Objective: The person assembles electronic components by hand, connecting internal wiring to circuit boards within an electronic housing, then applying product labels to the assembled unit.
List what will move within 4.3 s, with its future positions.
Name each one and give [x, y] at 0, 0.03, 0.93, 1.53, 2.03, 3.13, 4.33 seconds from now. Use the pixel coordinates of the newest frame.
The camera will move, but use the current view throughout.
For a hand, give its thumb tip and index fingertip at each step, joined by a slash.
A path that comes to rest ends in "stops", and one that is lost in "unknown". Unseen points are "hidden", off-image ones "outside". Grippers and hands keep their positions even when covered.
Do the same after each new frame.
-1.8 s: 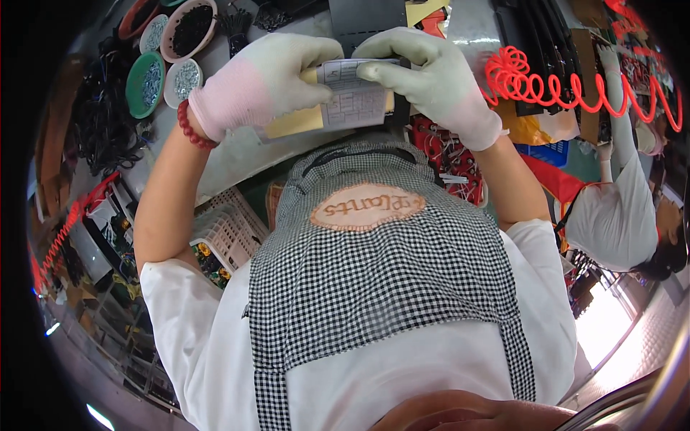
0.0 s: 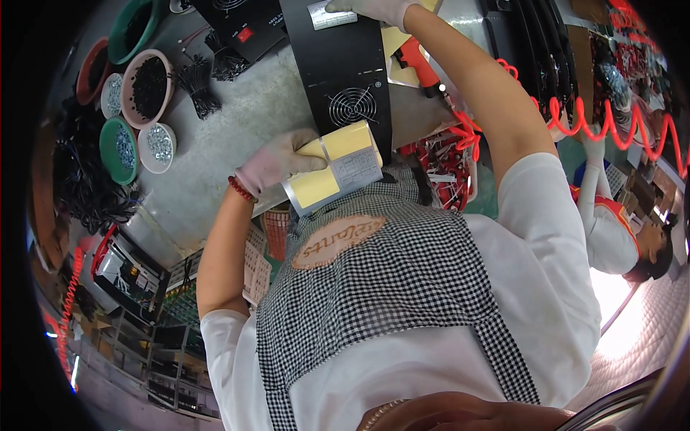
yellow label backing sheet: [334, 167] [334, 167] [341, 139] [349, 135] [262, 165] [294, 161] [335, 198]
black panel with fan grille and red switch: [343, 70] [343, 70] [343, 70] [344, 47] outside outside outside
silver product label: [332, 14] [332, 14] [353, 14] outside hidden outside outside
silver product label: [356, 169] [356, 170] [359, 128] [370, 125] [270, 144] [320, 160] [325, 202]
left hand: [326, 166]/[324, 153] [326, 166]/[324, 152] [328, 137]/[326, 131] [334, 144]/[334, 128] [255, 179]/[255, 160] [271, 159]/[271, 137] [323, 224]/[317, 168]
right hand: [333, 10]/[340, 4] [333, 10]/[340, 4] outside [383, 66]/[379, 57] outside [319, 142]/[303, 93] [347, 223]/[341, 161]

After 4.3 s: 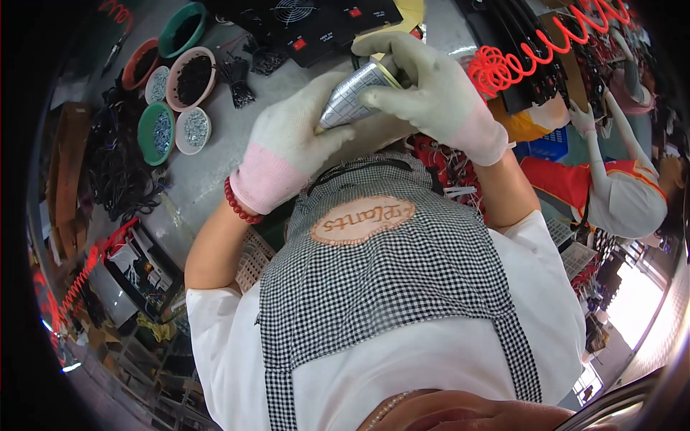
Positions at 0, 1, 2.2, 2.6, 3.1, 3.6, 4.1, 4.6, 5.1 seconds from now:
yellow label backing sheet: [359, 93] [327, 134] [394, 86] [496, 40] [534, 36] [465, 23] [397, 41] [284, 127] [307, 153]
black panel with fan grille and red switch: [491, 32] [491, 32] [491, 32] [491, 32] [491, 32] [480, 63] outside [272, 29] [307, 52]
silver product label: [350, 97] [351, 103] [564, 97] [555, 81] [568, 94] [583, 112] [454, 139] [429, 51] [346, 41]
left hand: [348, 135]/[344, 78] [339, 103]/[353, 89] [396, 21]/[401, 33] [526, 13]/[520, 12] [531, 12]/[538, 21] outside outside [249, 60]/[254, 51] [282, 92]/[289, 83]
right hand: [369, 95]/[362, 56] [370, 80]/[363, 65] [560, 106]/[558, 101] [552, 91]/[553, 86] [550, 114]/[551, 107] [580, 119]/[578, 107] [464, 111]/[447, 107] [448, 47]/[441, 44] [357, 36]/[360, 30]

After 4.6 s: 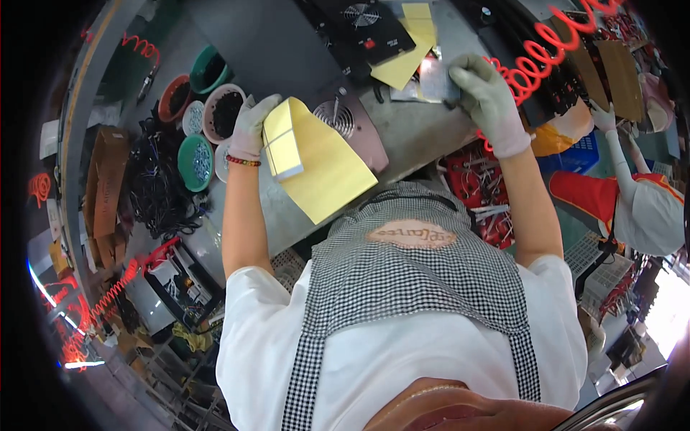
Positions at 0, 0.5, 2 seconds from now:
yellow label backing sheet: [315, 159] [336, 184] [335, 184]
black panel with fan grille and red switch: [293, 67] [329, 86] [323, 97]
silver product label: [436, 80] [358, 79] [315, 78]
left hand: [275, 99]/[279, 90] [309, 127]/[315, 119] [303, 131]/[308, 121]
right hand: [456, 71]/[449, 69] [369, 71]/[372, 64] [354, 49]/[353, 44]

